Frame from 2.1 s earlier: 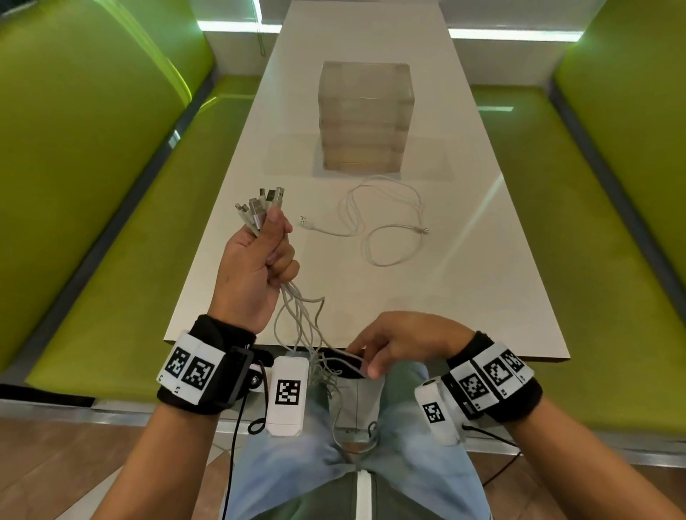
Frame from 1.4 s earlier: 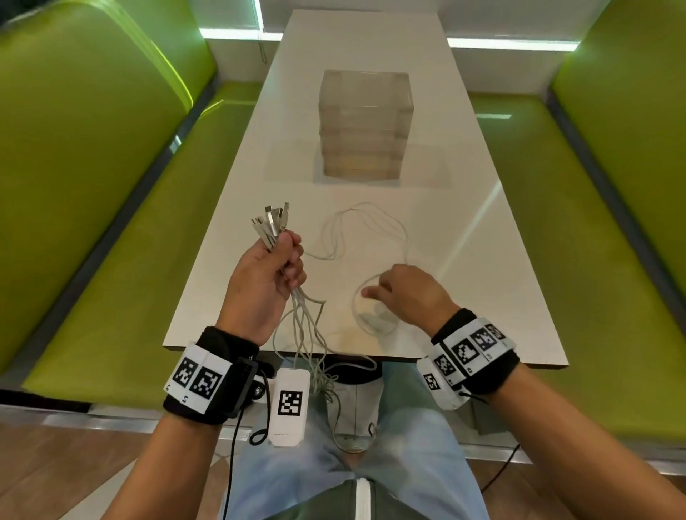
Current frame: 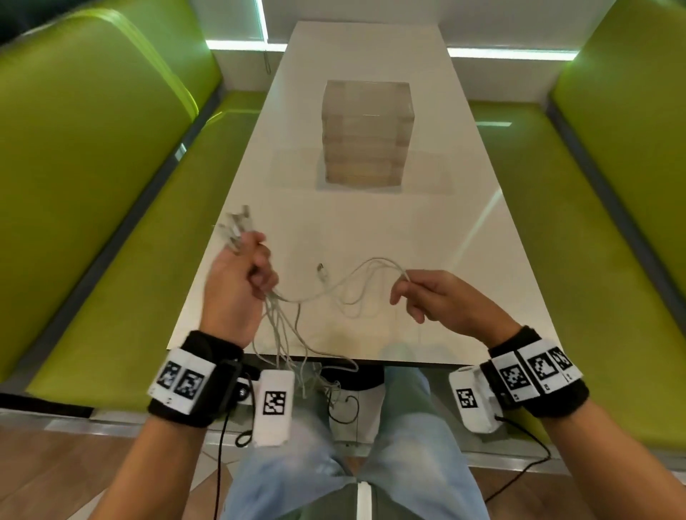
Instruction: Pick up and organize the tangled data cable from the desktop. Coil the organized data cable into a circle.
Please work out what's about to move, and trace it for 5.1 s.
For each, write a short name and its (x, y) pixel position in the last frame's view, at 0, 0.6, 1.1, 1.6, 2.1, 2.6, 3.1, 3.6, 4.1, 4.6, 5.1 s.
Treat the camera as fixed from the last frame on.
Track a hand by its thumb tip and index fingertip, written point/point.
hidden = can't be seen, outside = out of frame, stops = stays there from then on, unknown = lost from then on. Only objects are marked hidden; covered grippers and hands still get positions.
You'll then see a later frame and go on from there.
bundle of white data cables: (270, 302) (310, 315) (290, 314) (295, 317) (290, 326) (334, 317) (337, 316) (362, 328) (369, 303) (363, 318) (346, 296)
single white data cable: (364, 270) (335, 300) (349, 301) (363, 317) (340, 352) hidden hidden hidden hidden hidden hidden
left hand: (248, 235)/(262, 241) (312, 250)/(318, 269) (310, 260)/(313, 268) (310, 263)/(311, 273) (298, 256)/(305, 280) (336, 244)/(344, 274) (336, 247)/(345, 259) (373, 303)/(384, 309) (370, 294)/(371, 323) (385, 313)/(379, 332) (336, 253)/(362, 265)
right hand: (400, 285)/(396, 305) (341, 314)/(348, 333) (374, 297)/(375, 323) (368, 339)/(367, 360) (382, 389)/(376, 362) (306, 333)/(303, 345) (343, 336)/(324, 353) (346, 265)/(338, 279) (383, 269)/(391, 234) (388, 313)/(399, 329) (382, 284)/(380, 306)

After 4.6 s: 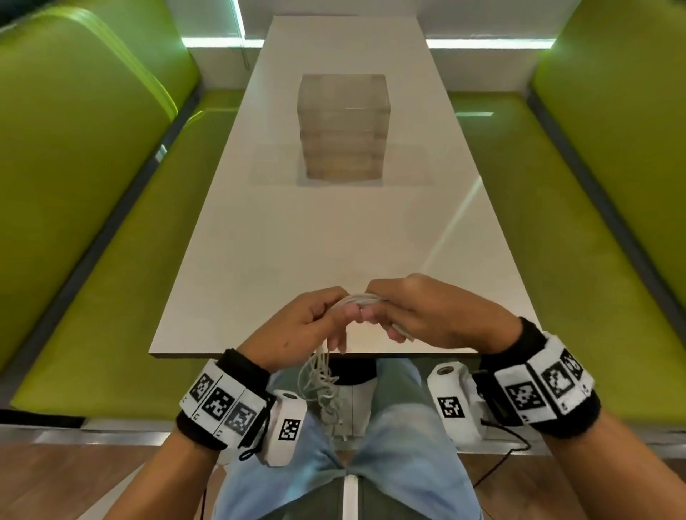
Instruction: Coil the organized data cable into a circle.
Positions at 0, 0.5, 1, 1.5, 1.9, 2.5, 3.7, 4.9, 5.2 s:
bundle of white data cables: (341, 311) (321, 290) (331, 308) (326, 316) (362, 286) (396, 255) (368, 352) (365, 344) (369, 352)
left hand: (361, 305)/(358, 324) (310, 247)/(337, 258) (309, 250)/(329, 252) (298, 240)/(316, 269) (359, 300)/(364, 267) (363, 306)/(346, 345) (389, 353)/(369, 387) (373, 336)/(351, 371) (374, 337)/(353, 375)
right hand: (365, 305)/(377, 320) (358, 276)/(357, 298) (307, 327)/(333, 285) (316, 322)/(325, 350) (355, 265)/(341, 288) (391, 229)/(379, 252) (373, 352)/(375, 361) (355, 371)/(356, 360) (362, 368)/(359, 371)

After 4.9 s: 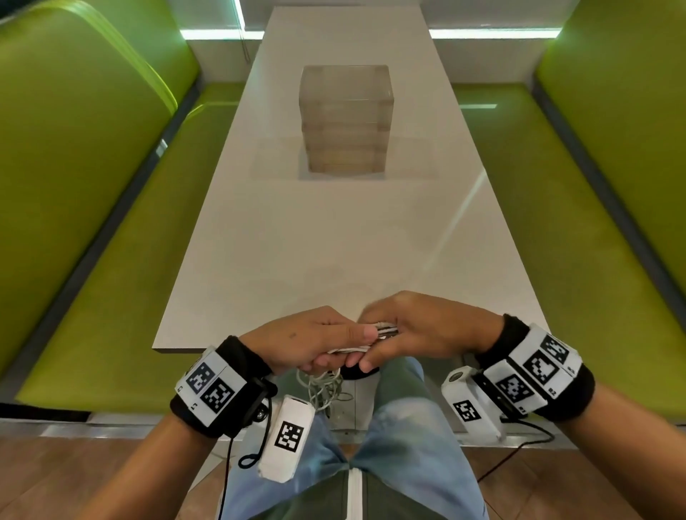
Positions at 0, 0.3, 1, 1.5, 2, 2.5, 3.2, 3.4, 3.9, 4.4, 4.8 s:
bundle of white data cables: (370, 339) (374, 347) (400, 220) (379, 238) (387, 216) (341, 283) (328, 302) (337, 305) (356, 282) (401, 239) (419, 216)
left hand: (377, 330)/(355, 366) (379, 331)/(357, 370) (356, 287)/(362, 326) (351, 243)/(399, 277) (340, 256)/(363, 277) (321, 240)/(347, 238) (343, 265)/(346, 261) (357, 264)/(354, 278) (370, 293)/(358, 250) (372, 292)/(371, 306) (359, 289)/(354, 318)
right hand: (359, 366)/(360, 355) (366, 363)/(363, 365) (404, 225)/(424, 243) (387, 248)/(405, 262) (386, 229)/(402, 248) (329, 306)/(338, 279) (317, 329)/(328, 341) (326, 334)/(320, 347) (336, 298)/(332, 319) (378, 239)/(374, 261) (389, 237)/(387, 247)

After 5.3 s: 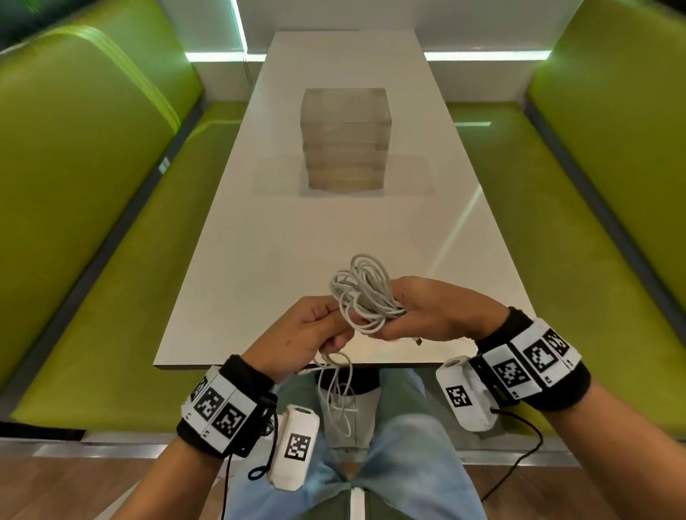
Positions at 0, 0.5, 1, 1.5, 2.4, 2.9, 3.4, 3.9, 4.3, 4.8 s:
bundle of white data cables: (368, 300) (361, 373) (367, 369) (388, 279) (342, 304) (332, 315) (334, 313) (399, 265) (416, 249) (360, 306)
left hand: (359, 311)/(355, 340) (382, 391)/(372, 367) (383, 390)/(382, 366) (353, 315)/(362, 355) (294, 266)/(339, 268) (352, 302)/(349, 290) (362, 300)/(355, 284) (367, 318)/(359, 322) (356, 309)/(376, 341) (374, 329)/(367, 357)
right hand: (361, 331)/(362, 319) (376, 380)/(376, 368) (375, 396)/(385, 389) (392, 298)/(423, 303) (323, 333)/(325, 317) (325, 349)/(309, 348) (323, 344)/(328, 352) (363, 272)/(367, 301) (380, 256)/(384, 277) (365, 343)/(361, 325)

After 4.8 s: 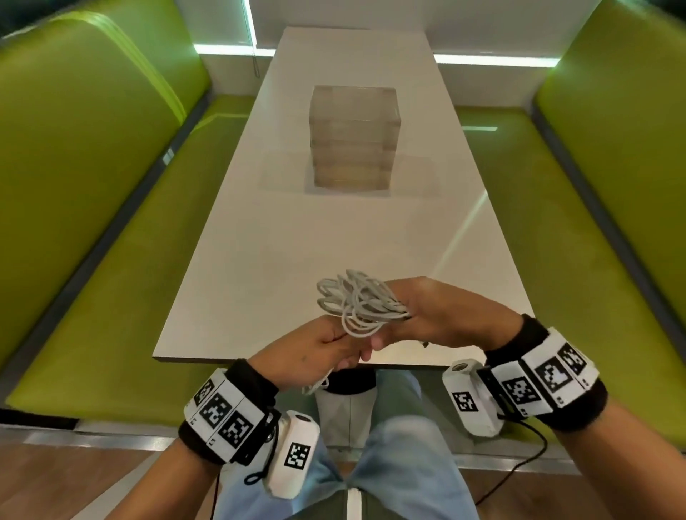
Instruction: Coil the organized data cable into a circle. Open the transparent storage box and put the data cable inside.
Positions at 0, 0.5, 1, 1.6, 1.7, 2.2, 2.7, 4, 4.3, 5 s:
bundle of white data cables: (364, 306) (385, 320) (378, 349) (378, 334) (382, 318) (368, 286) (333, 287) (299, 283) (269, 275) (287, 258)
transparent storage box with drawers: (354, 137) (354, 137) (354, 137) (354, 137) (354, 137) (354, 137) (354, 137) (354, 137) (354, 137) (349, 174)
left hand: (379, 330)/(370, 357) (347, 305)/(341, 295) (375, 368)/(372, 334) (372, 358)/(374, 297) (368, 343)/(369, 306) (314, 257)/(354, 273) (357, 267)/(344, 265) (308, 248)/(291, 239) (287, 248)/(267, 241) (307, 254)/(296, 225)
right hand: (369, 343)/(365, 325) (394, 351)/(408, 345) (372, 383)/(375, 369) (379, 366)/(387, 373) (385, 350)/(393, 358) (355, 313)/(360, 318) (316, 319)/(320, 298) (306, 289)/(301, 282) (365, 170)/(368, 142) (408, 159)/(392, 130)

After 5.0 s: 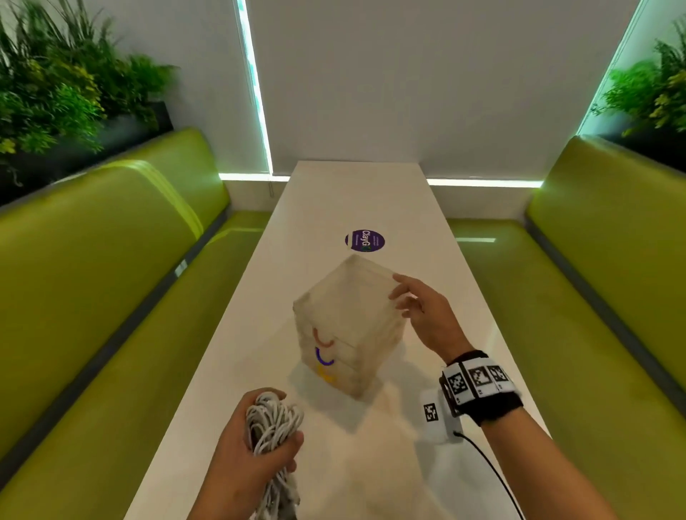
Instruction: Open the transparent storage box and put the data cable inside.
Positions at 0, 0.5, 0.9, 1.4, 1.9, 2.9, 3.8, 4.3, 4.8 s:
bundle of white data cables: (274, 450) (317, 470) (316, 467) (318, 457) (317, 455) (312, 499) (349, 482) (344, 471) (354, 492)
transparent storage box with drawers: (349, 324) (349, 390) (357, 396) (359, 392) (358, 389) (356, 418) (356, 390) (347, 387) (349, 386)
clear drawer with yellow handle: (343, 371) (353, 470) (358, 475) (359, 464) (352, 517) outside outside (379, 507) outside
left hand: (299, 441)/(287, 404) (338, 483)/(341, 396) (333, 483)/(343, 400) (333, 475)/(345, 397) (333, 472)/(344, 394) (329, 469)/(316, 417) (324, 430)/(346, 390) (316, 429)/(341, 390) (312, 427)/(339, 390)
right hand: (411, 308)/(392, 281) (354, 436)/(353, 363) (374, 481)/(362, 459) (353, 499)/(351, 470) outside outside/(297, 451) (385, 513)/(382, 500) (356, 488)/(373, 452) outside/(351, 489)

